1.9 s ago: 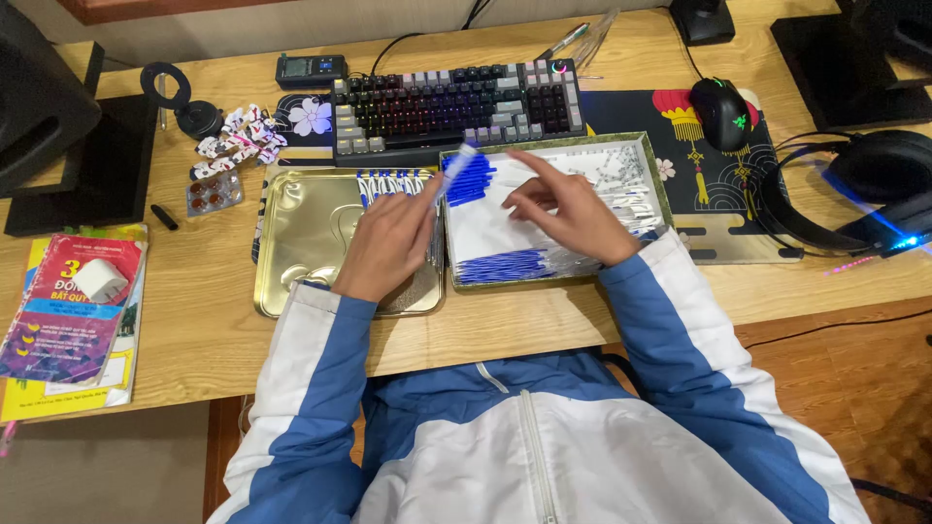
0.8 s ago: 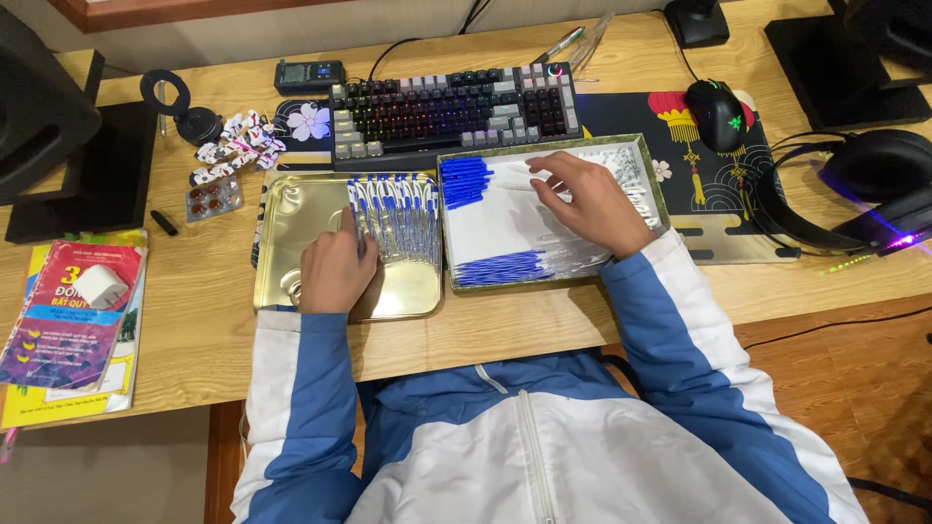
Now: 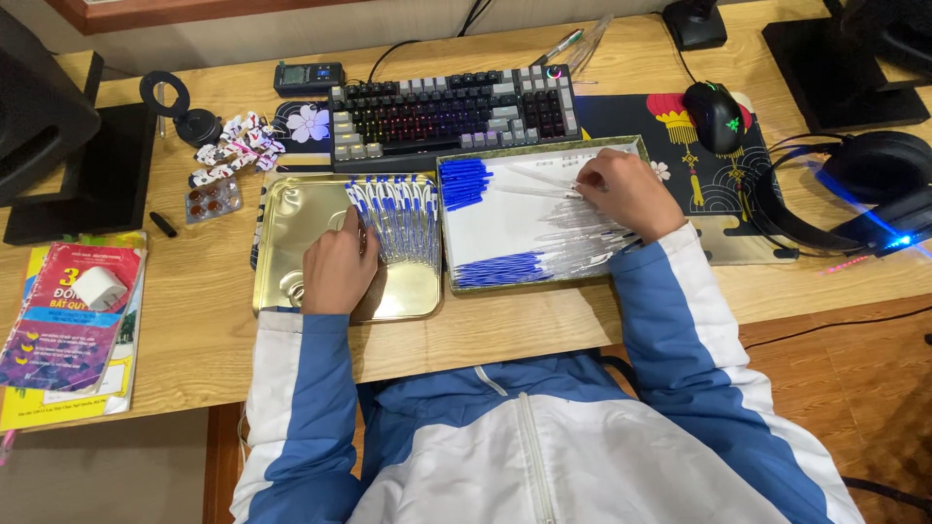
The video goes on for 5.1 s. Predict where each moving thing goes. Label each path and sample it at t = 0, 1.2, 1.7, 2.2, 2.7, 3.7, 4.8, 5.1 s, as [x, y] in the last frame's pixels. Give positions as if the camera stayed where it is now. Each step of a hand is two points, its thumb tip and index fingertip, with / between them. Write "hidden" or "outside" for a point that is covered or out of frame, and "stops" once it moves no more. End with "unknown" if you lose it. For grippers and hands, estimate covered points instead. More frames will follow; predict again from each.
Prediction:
clear pen barrel with white clip: [542, 186] [543, 164] [510, 184] [459, 234] [456, 222] stops
left hand: [374, 231]/[354, 212] [362, 224]/[346, 210] [366, 216]/[371, 191] [427, 249]/[433, 236] stops
right hand: [581, 188]/[582, 180] [576, 171]/[570, 162] [538, 185]/[525, 175] [495, 228]/[479, 221] [543, 185]/[531, 175] [614, 171]/[610, 159] [527, 204]/[517, 192] [514, 210]/[501, 204]

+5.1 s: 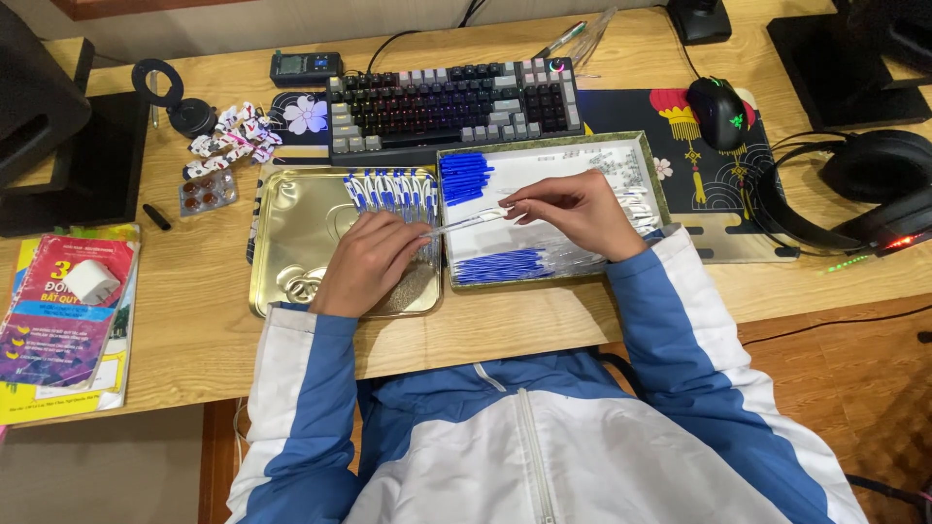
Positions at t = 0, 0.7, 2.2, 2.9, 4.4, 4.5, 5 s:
thin blue ink refill: hidden hidden hidden [541, 200] [525, 202] [506, 203] hidden
right hand: [516, 208]/[504, 201] [513, 211]/[505, 206] [498, 268]/[495, 267] [536, 205]/[544, 196] [528, 203]/[521, 201] [509, 231]/[494, 193] [475, 258]/[469, 230]

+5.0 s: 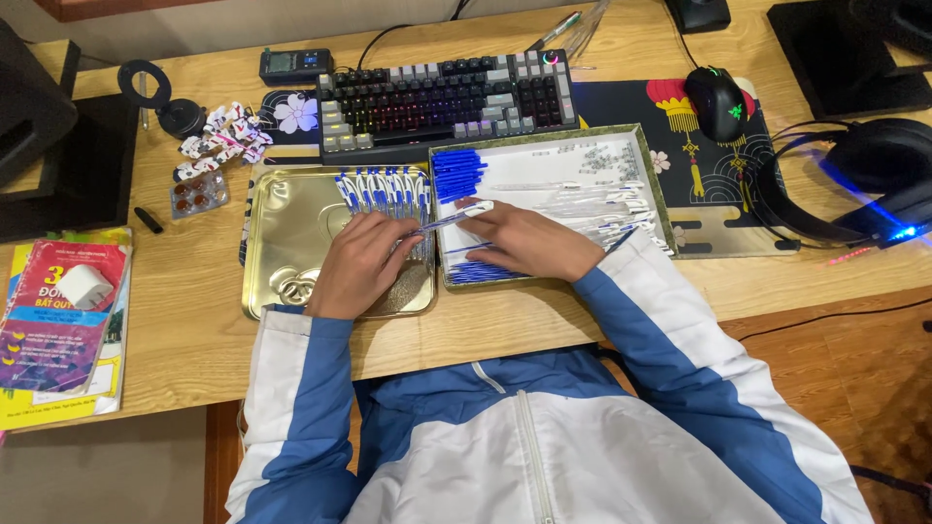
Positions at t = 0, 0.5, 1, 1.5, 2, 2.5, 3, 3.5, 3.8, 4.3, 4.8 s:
blue pen plunger: hidden hidden hidden hidden hidden [503, 176] [508, 184] [510, 179] [506, 184] [504, 198] [499, 213]
right hand: [467, 257]/[461, 229] [463, 234]/[479, 229] [464, 239]/[468, 227] [477, 231]/[470, 222] [473, 208]/[457, 204] [496, 182]/[485, 172] [491, 195]/[487, 185] [491, 188]/[489, 180] [489, 193]/[484, 184] [484, 211]/[483, 198] [484, 228]/[470, 213]

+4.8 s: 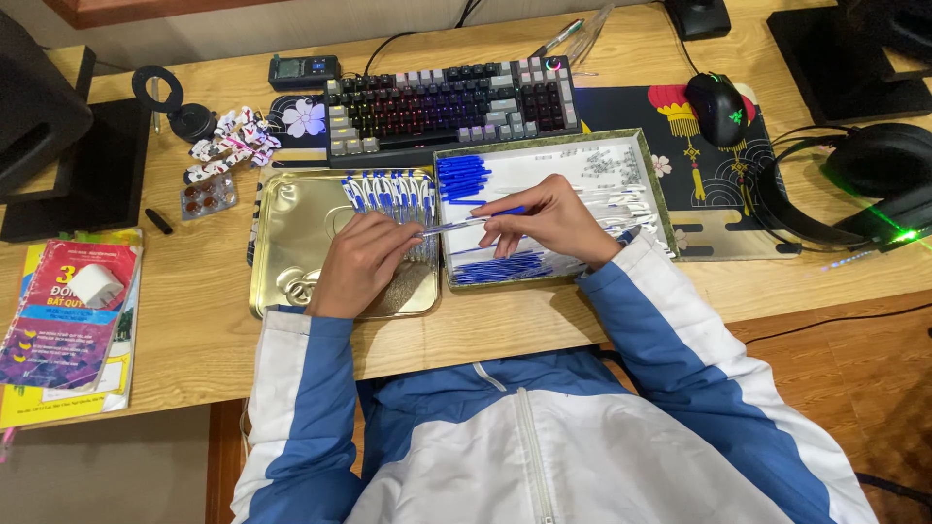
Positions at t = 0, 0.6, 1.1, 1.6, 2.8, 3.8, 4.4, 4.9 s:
clear pen barrel with white clip: [451, 227] [456, 240] [454, 238] [463, 240] [341, 217] [350, 216] [350, 216] hidden
blue pen plunger: [502, 214] [490, 241] hidden hidden hidden hidden hidden hidden
clear pen barrel with white clip: hidden hidden hidden hidden hidden [528, 191] [530, 189] [486, 207]
left hand: [414, 242]/[425, 229] [418, 243]/[428, 232] [417, 244]/[428, 232] [421, 249]/[434, 235] [358, 238]/[336, 214] [367, 224]/[353, 199] [372, 226]/[361, 202] [377, 219]/[386, 182]
right hand: [488, 229]/[474, 214] [500, 241]/[456, 236] [482, 243]/[460, 235] [476, 253]/[455, 243] [493, 207]/[475, 186] [545, 191]/[543, 177] [554, 189]/[553, 184] [499, 215]/[485, 207]

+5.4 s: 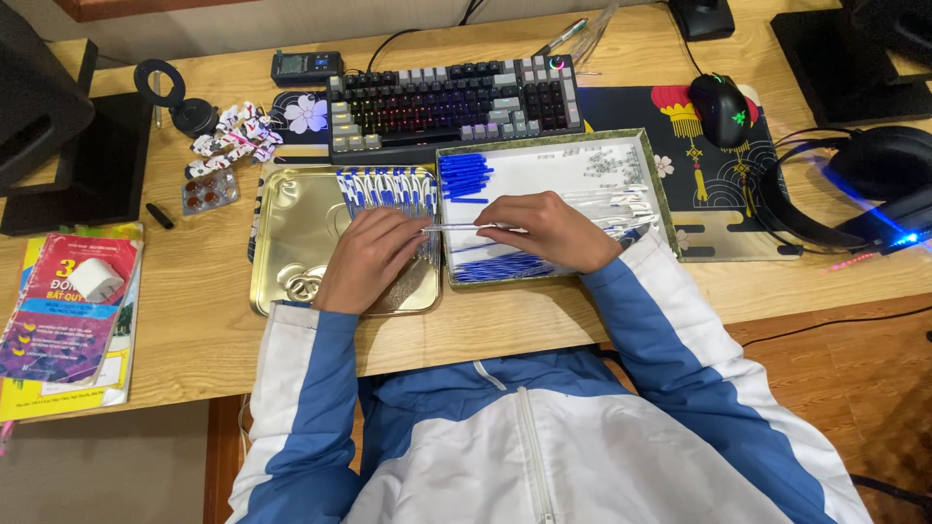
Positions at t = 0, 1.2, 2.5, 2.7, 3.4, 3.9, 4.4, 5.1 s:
right hand: [484, 231]/[471, 227] [612, 215]/[607, 207] [596, 173]/[609, 168] [602, 164]/[606, 161] [607, 148]/[603, 141] [604, 143]/[597, 139] [510, 189]/[502, 187] [505, 202]/[499, 197]

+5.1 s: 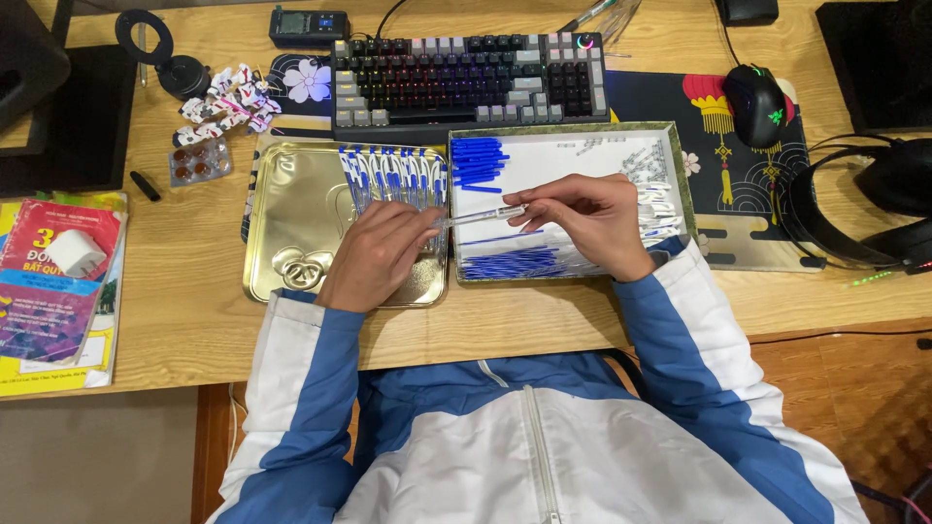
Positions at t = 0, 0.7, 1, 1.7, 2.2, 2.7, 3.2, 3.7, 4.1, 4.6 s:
thin blue ink refill: hidden hidden hidden hidden hidden hidden [537, 281] [579, 198] [582, 176] [585, 172]
right hand: [528, 203]/[522, 198] [523, 209]/[516, 194] [523, 206]/[515, 197] [500, 277]/[495, 258] [503, 267]/[495, 269] [500, 258]/[490, 252] [521, 262]/[509, 265] [538, 206]/[531, 206] [552, 181]/[536, 182] [556, 180]/[542, 182]

